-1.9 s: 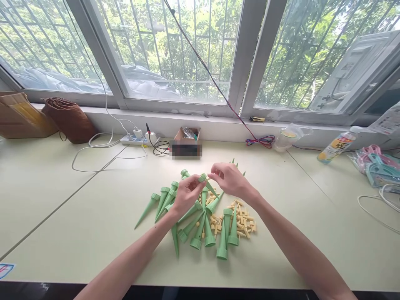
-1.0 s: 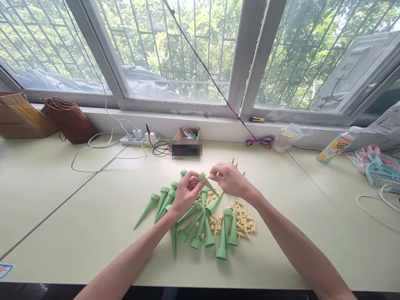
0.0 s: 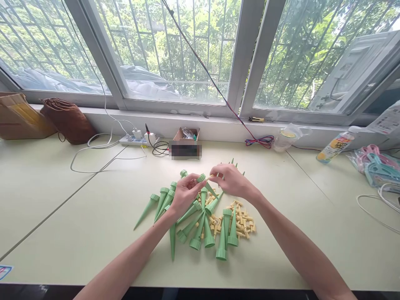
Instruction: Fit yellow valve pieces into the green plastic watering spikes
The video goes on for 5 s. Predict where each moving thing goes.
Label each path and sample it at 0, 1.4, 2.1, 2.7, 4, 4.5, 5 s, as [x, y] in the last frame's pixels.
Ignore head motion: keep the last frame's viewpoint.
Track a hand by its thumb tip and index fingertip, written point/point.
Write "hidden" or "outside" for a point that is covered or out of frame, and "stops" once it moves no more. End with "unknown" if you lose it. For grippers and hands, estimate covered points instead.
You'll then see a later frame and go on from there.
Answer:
right hand: [211, 178]/[211, 181] [211, 176]/[212, 181] [210, 178]/[213, 183] [210, 176]/[220, 186] [208, 177]/[215, 186] [210, 175]/[217, 186] [209, 174]/[212, 181]

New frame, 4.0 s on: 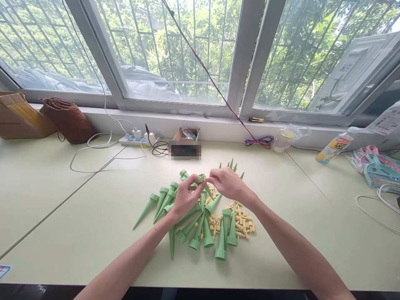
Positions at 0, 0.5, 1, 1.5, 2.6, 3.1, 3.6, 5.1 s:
right hand: [207, 177]/[214, 186] [210, 176]/[217, 186] [208, 174]/[211, 181] [208, 178]/[206, 175] [210, 178]/[209, 180] [209, 175]/[216, 186] [207, 177]/[209, 179] [210, 174]/[206, 177]

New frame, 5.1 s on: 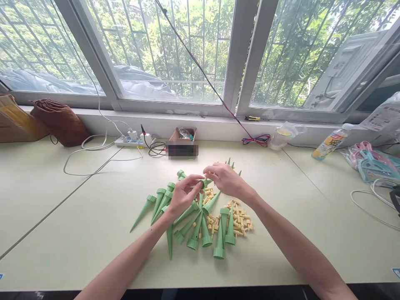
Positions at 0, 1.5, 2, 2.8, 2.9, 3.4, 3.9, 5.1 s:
green plastic watering spike: [205, 182] [204, 186] [204, 185] [201, 175] [200, 175] [197, 173] [197, 174] [204, 180]
left hand: [203, 184]/[205, 180] [202, 189]/[206, 183] [201, 187]/[204, 185] [202, 179]/[205, 174] [202, 180]/[206, 176] [206, 184]/[202, 176] [205, 183]/[201, 174] [204, 181]/[199, 169]

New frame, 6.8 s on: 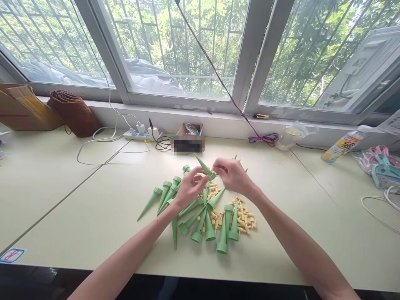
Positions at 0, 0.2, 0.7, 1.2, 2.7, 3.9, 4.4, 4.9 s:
green plastic watering spike: [206, 167] [205, 167] [204, 170] [208, 176] [203, 173] [205, 170] [202, 176] [207, 178]
left hand: [210, 178]/[209, 173] [201, 168]/[210, 180] [204, 172]/[211, 178] [202, 168]/[210, 172] [200, 167]/[212, 187] [205, 172]/[210, 187] [204, 172]/[214, 189] [210, 178]/[210, 178]

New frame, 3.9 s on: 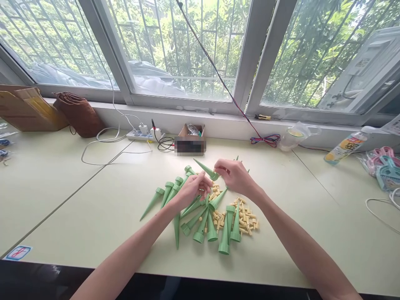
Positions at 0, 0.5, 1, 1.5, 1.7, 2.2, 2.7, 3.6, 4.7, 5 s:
green plastic watering spike: [208, 170] [205, 176] [209, 178] [210, 175] [209, 175] [206, 176] [205, 179] [208, 181] stops
left hand: [208, 172]/[212, 188] [206, 172]/[216, 189] [212, 178]/[212, 178] [212, 176]/[213, 174] [210, 176]/[208, 167] [207, 174]/[206, 164] [206, 172]/[207, 166] [209, 177]/[211, 167] stops
right hand: [218, 169]/[218, 175] [216, 171]/[215, 178] [215, 172]/[216, 177] [214, 170]/[214, 175] [212, 170]/[213, 174] [207, 172]/[215, 181] [212, 175]/[219, 181] [210, 177]/[219, 184] [212, 181]/[221, 187] [209, 179]/[215, 187]

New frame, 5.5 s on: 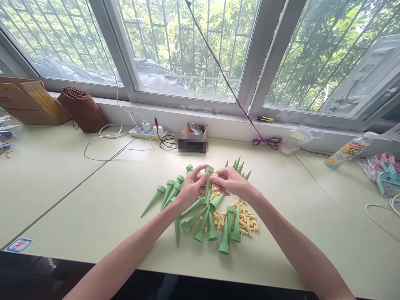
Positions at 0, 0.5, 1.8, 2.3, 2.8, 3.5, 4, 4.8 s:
left hand: [210, 174]/[212, 167] [210, 174]/[214, 168] [211, 176]/[213, 178] [212, 177]/[212, 180] [210, 172]/[208, 168] [212, 178]/[207, 180] [210, 181]/[209, 180] [208, 175]/[205, 180]
right hand: [208, 177]/[216, 187] [209, 176]/[217, 184] [209, 177]/[218, 188] [209, 176]/[217, 187] [215, 170]/[221, 181] [219, 183]/[215, 181] stops

